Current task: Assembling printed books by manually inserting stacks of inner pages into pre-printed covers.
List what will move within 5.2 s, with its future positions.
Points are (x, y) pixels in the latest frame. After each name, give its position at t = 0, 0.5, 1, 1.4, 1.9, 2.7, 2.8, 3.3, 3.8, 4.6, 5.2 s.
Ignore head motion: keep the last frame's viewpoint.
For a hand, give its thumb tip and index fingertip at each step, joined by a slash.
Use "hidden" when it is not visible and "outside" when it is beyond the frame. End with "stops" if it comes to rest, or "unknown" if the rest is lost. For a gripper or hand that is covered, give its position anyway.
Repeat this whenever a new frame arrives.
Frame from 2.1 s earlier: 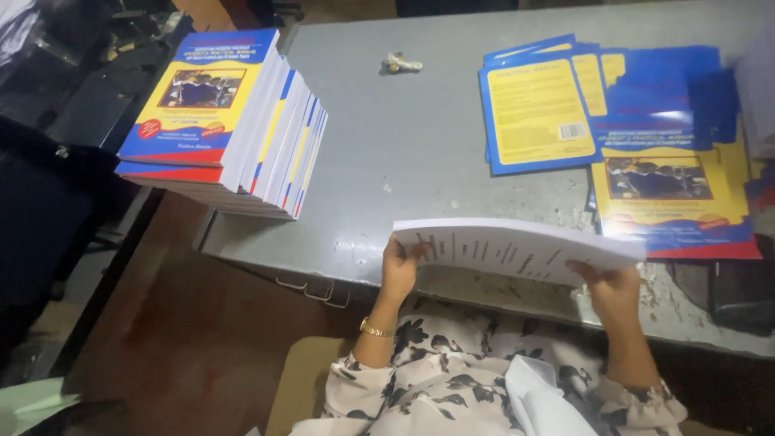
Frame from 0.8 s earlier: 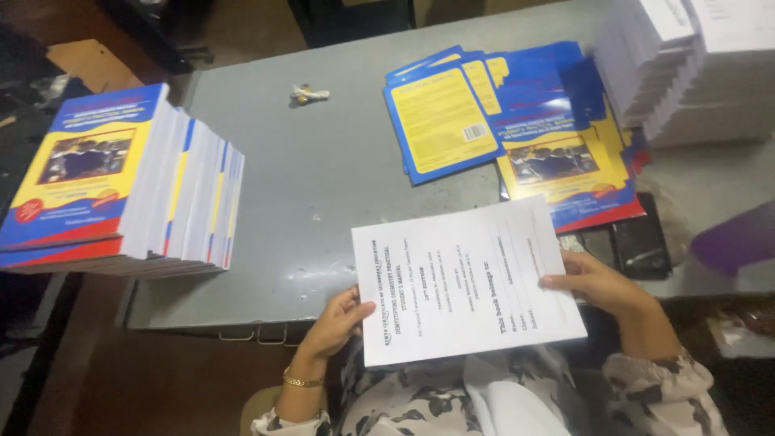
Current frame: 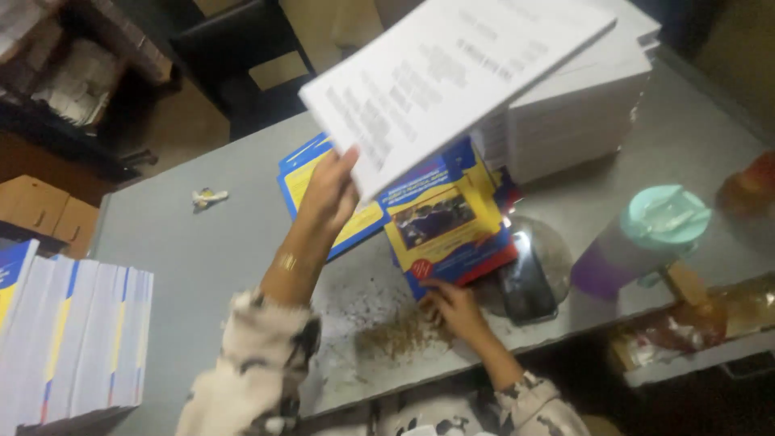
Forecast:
white stack of printed pages: (448, 75) (546, 2) (549, 21) (562, 14) (562, 14) hidden hidden hidden hidden hidden hidden
book's block of white printed pages: (12, 303) (12, 303) (12, 303) (12, 303) (12, 303) (12, 303) (12, 303) outside (27, 360) (325, 361) (340, 368)
blue, yellow and red front cover: (7, 288) (7, 288) (7, 288) (7, 288) (7, 288) (7, 288) (7, 288) (32, 292) (103, 306) (361, 336) (389, 337)
left hand: (364, 148)/(368, 135) (465, 42)/(468, 39) (471, 47)/(480, 54) (439, 94)/(432, 82) (239, 380)/(244, 368) (12, 390)/outside (2, 387)/outside outside (94, 360)/(71, 378) (387, 400)/(385, 409) (255, 356)/(245, 347)
right hand: (429, 295)/(420, 284) (433, 288)/(424, 285) (431, 287)/(421, 286) (431, 285)/(421, 280) (425, 297)/(420, 290) (405, 296)/(400, 293) (407, 297)/(399, 295) (414, 297)/(407, 296) (434, 284)/(426, 285) (393, 429)/(395, 399) (387, 425)/(395, 404)

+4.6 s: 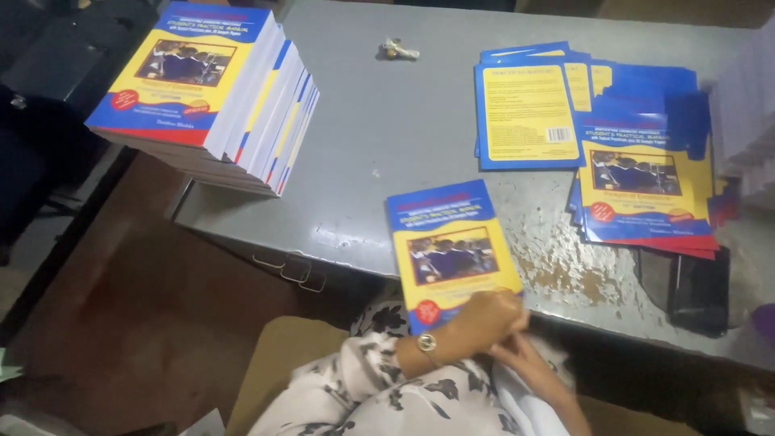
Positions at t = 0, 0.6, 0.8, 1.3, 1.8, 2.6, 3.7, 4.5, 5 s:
book's block of white printed pages: (454, 257) (478, 269) (494, 264) (511, 239) (505, 242) stops
blue, yellow and red front cover: (454, 256) (478, 267) (495, 261) (516, 234) (510, 237) (505, 230) (438, 207) (404, 227) (406, 230)
left hand: (514, 319)/(507, 324) (412, 218)/(401, 205) (406, 237)/(409, 245) (497, 295)/(501, 285) (494, 326)/(498, 298) (484, 289)/(481, 284) (415, 216)/(386, 170) (362, 190)/(362, 197) (367, 189)/(367, 194)
right hand: (496, 343)/(493, 321) (503, 338)/(510, 326) (520, 337)/(523, 330) (514, 309)/(523, 300) (519, 322)/(512, 326) (533, 284)/(535, 258) (452, 215)/(452, 193) (462, 221)/(472, 199) (467, 195)/(478, 190)

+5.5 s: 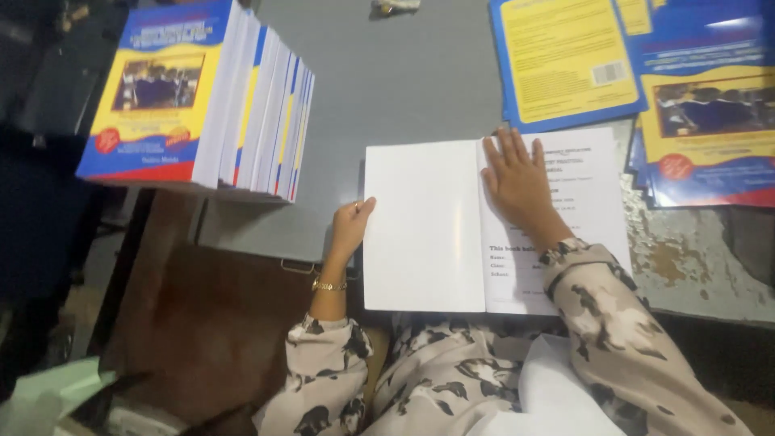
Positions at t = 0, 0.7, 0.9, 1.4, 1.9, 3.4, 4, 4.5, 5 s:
left hand: (372, 201)/(369, 223) (371, 208)/(367, 231) (372, 209)/(363, 232) (373, 210)/(355, 232) (372, 211)/(367, 235) (371, 212)/(369, 238) (371, 214)/(367, 239) (371, 215)/(367, 241) (376, 224)/(376, 224)

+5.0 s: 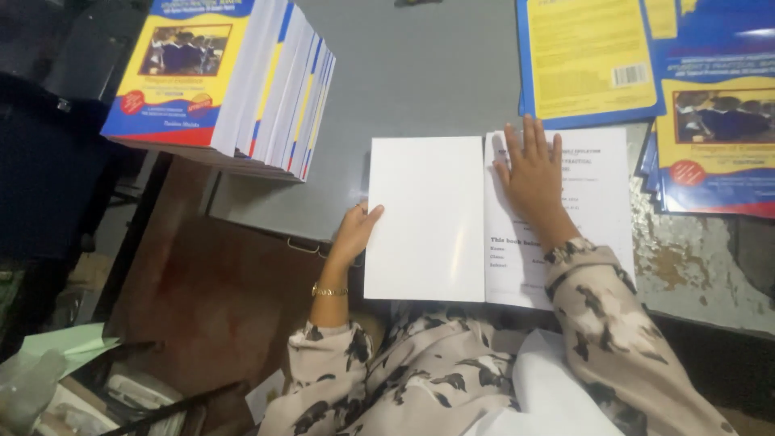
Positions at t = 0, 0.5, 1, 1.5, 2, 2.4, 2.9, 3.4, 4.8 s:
book's block of white printed pages: (558, 218) (580, 236) (580, 220) stops
blue, yellow and red front cover: (426, 219) (464, 199) (463, 194) (451, 206) (451, 215) (454, 214) (452, 216) (450, 217) (447, 220)
left hand: (384, 205)/(384, 205) (433, 176)/(431, 163) (428, 167)/(426, 165) (400, 193)/(396, 200) (397, 208)/(397, 222) (403, 210)/(388, 232) (402, 214)/(389, 237) (402, 216)/(387, 238) (396, 224)/(380, 247)
right hand: (499, 158)/(508, 127) (527, 182)/(540, 153) (527, 170)/(540, 148) (524, 172)/(533, 145) stops

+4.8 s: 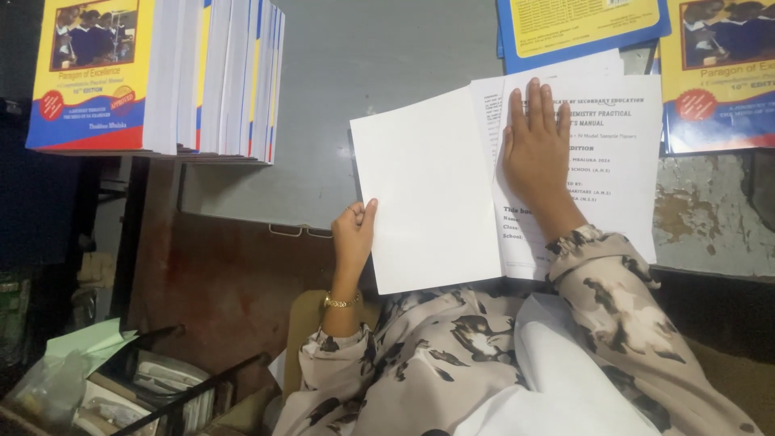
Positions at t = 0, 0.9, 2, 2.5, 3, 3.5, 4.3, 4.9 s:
book's block of white printed pages: (574, 174) (573, 176) (580, 168) (580, 163) (582, 159) (577, 161) (563, 176) (563, 176)
blue, yellow and red front cover: (426, 191) (417, 201) (428, 174) (427, 169) (422, 170) (393, 173) (370, 204) (754, 64)
left hand: (373, 203)/(358, 230) (368, 216)/(355, 245) (368, 190)/(371, 195) (393, 224)/(386, 228) (389, 228)/(381, 233) (361, 227)/(354, 230) (361, 257)/(374, 228) (456, 261)/(468, 261)
right hand: (508, 127)/(514, 89) (509, 126)/(517, 88) (521, 174)/(534, 139) (518, 174)/(531, 137) (519, 173)/(531, 136) (520, 173)/(531, 136) (472, 249)/(452, 233) (750, 166)/outside

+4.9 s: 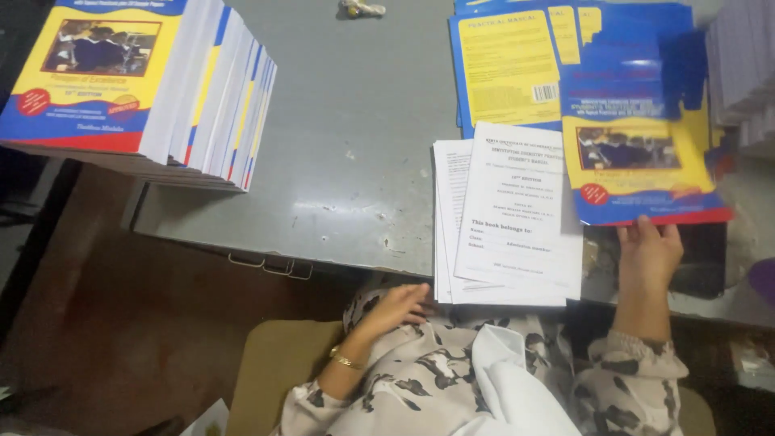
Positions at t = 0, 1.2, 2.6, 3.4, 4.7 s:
book's block of white printed pages: (511, 216) (517, 254) (490, 210) (506, 222) (470, 227)
left hand: (426, 286)/(434, 291) (404, 276)/(434, 288) (410, 224)/(393, 204) (423, 227)/(392, 192) (392, 192)/(385, 185)
right hand: (641, 216)/(654, 202) (549, 311)/(554, 299) (553, 238)/(575, 210) (567, 251)/(595, 201) (560, 271)/(563, 254)

